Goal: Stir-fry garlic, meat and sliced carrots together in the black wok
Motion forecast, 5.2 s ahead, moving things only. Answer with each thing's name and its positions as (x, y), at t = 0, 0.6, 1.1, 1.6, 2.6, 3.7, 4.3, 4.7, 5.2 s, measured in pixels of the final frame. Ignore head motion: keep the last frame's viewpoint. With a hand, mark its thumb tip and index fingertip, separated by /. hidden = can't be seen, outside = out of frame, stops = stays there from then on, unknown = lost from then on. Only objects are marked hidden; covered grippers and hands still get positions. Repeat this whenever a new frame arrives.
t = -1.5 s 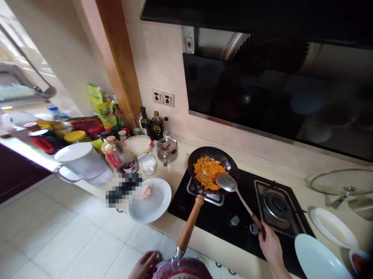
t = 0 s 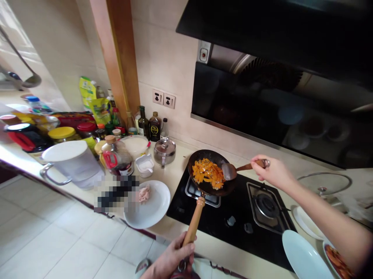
metal spatula with wooden handle: (242, 168) (242, 166) (233, 185) (240, 172) (232, 195) (240, 168) (236, 198) (229, 177) (231, 186)
left hand: (195, 242)/(196, 240) (194, 243)/(196, 240) (195, 242)/(196, 240) (193, 256)/(195, 242) (192, 263)/(195, 246) (192, 261)/(194, 250) (191, 264)/(195, 245) stops
right hand: (252, 164)/(251, 165) (248, 161)/(248, 163) (252, 201)/(243, 197) (248, 176)/(244, 175) (252, 217)/(240, 212) (251, 163)/(250, 166) (252, 217)/(243, 218) (244, 186)/(240, 184) (250, 191)/(247, 191)

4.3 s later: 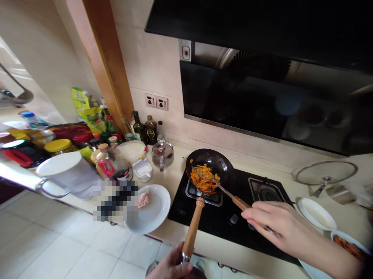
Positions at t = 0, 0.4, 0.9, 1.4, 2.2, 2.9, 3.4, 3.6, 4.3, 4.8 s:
metal spatula with wooden handle: (231, 196) (226, 175) (230, 184) (229, 187) (229, 186) (223, 177) (222, 174) (227, 173) (238, 198) (240, 168)
sliced carrots: (203, 178) (205, 175) (209, 173) (209, 174) (208, 175) (208, 174) (207, 174) (207, 176) (208, 173) (207, 171)
right hand: (248, 215)/(239, 216) (241, 183)/(238, 181) (249, 187)/(247, 187) (247, 195)/(244, 194) (245, 197)/(241, 194) (232, 178)/(228, 179) (234, 174)/(232, 175) (241, 176)/(238, 176) (255, 212)/(245, 210) (247, 162)/(244, 165)

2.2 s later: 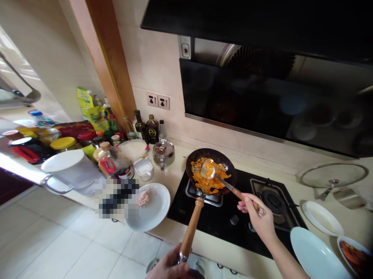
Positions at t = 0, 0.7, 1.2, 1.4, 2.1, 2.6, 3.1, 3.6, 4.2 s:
metal spatula with wooden handle: (229, 187) (223, 178) (222, 174) (227, 173) (237, 200) (241, 169) (219, 173) (236, 194) (235, 168)
right hand: (245, 198)/(241, 195) (232, 179)/(229, 180) (234, 174)/(232, 176) (241, 177)/(239, 177) (255, 215)/(244, 212) (248, 163)/(245, 165) (228, 186)/(222, 184) (254, 206)/(246, 207) (244, 160)/(240, 162)

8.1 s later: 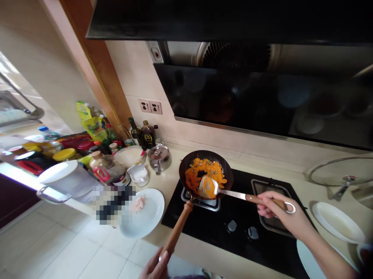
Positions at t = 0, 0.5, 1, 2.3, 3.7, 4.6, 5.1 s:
metal spatula with wooden handle: (242, 196) (242, 189) (222, 199) (224, 199) (221, 201) (221, 203) (210, 174)
right hand: (260, 195)/(257, 195) (252, 194)/(249, 192) (231, 228)/(232, 237) (222, 224)/(221, 228) (220, 229)/(219, 232) (217, 233)/(215, 246) (214, 192)/(215, 186)

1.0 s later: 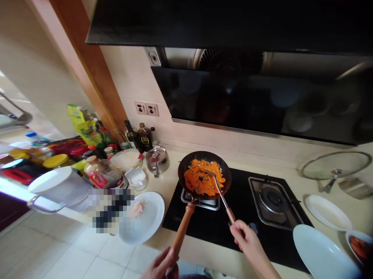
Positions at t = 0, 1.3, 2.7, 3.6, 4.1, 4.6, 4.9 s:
metal spatula with wooden handle: (222, 198) (224, 197) (221, 200) (222, 202) (210, 174) (226, 201) (226, 208)
right hand: (232, 225)/(234, 233) (224, 222)/(223, 226) (221, 227)/(221, 230) (219, 231)/(218, 244) (214, 191)/(215, 185) (229, 226)/(236, 220) (229, 242)/(235, 239)

